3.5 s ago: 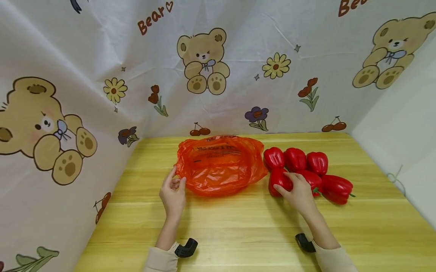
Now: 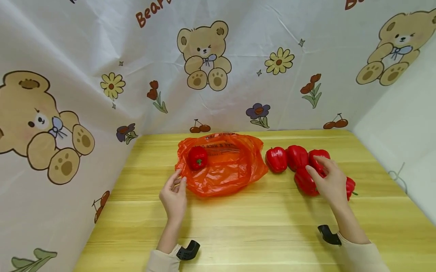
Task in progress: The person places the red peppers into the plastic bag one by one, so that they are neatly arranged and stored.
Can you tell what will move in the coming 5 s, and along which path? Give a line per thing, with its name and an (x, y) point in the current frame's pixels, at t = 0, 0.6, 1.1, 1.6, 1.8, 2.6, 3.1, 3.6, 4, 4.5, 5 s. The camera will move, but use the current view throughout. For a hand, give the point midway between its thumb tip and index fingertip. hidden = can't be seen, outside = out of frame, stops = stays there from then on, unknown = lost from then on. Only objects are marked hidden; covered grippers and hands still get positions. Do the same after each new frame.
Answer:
red bell pepper: (305, 181) (303, 182) (302, 182) (303, 176) (293, 162) (222, 153) (218, 154) stops
right hand: (313, 162) (310, 173) (307, 179) (310, 172) (300, 162) (225, 149) (220, 149) (217, 150) (219, 150) (242, 162) (329, 157)

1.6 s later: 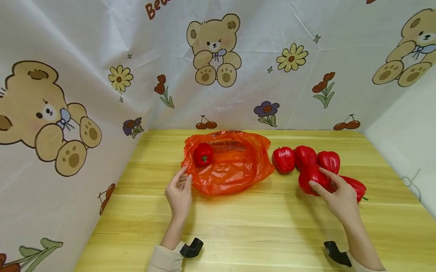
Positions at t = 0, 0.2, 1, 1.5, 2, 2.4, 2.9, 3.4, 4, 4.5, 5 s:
red bell pepper: (313, 179) (303, 164) (229, 152) (224, 152) stops
red bell pepper: (354, 189) (354, 189) (354, 189) (354, 189) (354, 189) (354, 189) (354, 189) (354, 189) (349, 193) (338, 194) (341, 192)
right hand: (319, 175) (310, 164) (231, 147) (226, 147) (224, 148) (226, 148) (249, 161) (340, 160) (357, 178) (346, 189) (349, 188)

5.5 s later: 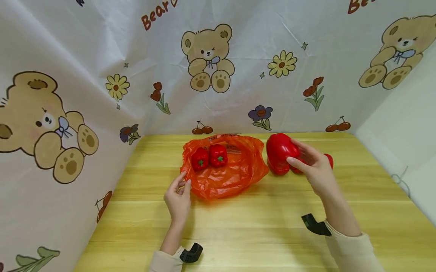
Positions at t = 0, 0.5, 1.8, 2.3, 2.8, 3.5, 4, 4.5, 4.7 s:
red bell pepper: (282, 150) (234, 144) (234, 152) stops
red bell pepper: (328, 160) (328, 160) (328, 160) (328, 160) (328, 160) (322, 166) (327, 158) (276, 147) (243, 154)
right hand: (293, 150) (241, 141) (238, 148) (289, 149) (335, 155) (330, 159) (338, 152) (288, 143) (253, 149)

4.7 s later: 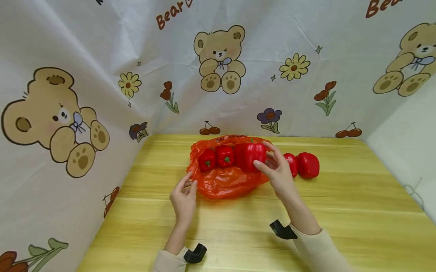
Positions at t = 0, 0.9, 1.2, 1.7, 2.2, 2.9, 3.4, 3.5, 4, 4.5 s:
red bell pepper: (253, 156) (213, 176) stops
red bell pepper: (308, 165) (308, 165) (308, 165) (308, 165) (308, 165) (308, 165) (309, 165) (309, 165) (316, 153) (278, 147)
right hand: (262, 152) (216, 171) (214, 174) (219, 173) (298, 150) (318, 154) (314, 159) (315, 159) (323, 148) (286, 142)

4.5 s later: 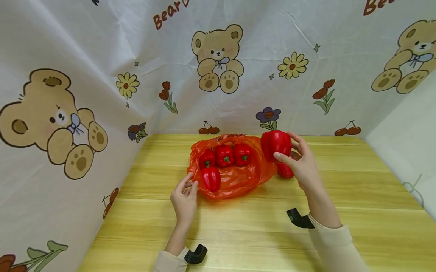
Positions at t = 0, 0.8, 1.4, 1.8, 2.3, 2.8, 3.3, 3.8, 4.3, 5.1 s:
red bell pepper: (276, 146) (233, 168) (232, 174) stops
red bell pepper: (285, 170) (285, 170) (285, 170) (285, 170) (285, 170) (285, 170) (286, 165) (278, 144) (249, 158) (248, 171)
right hand: (285, 141) (238, 165) (235, 170) (241, 171) (302, 151) (295, 156) (294, 156) (290, 136) (257, 152) (256, 163)

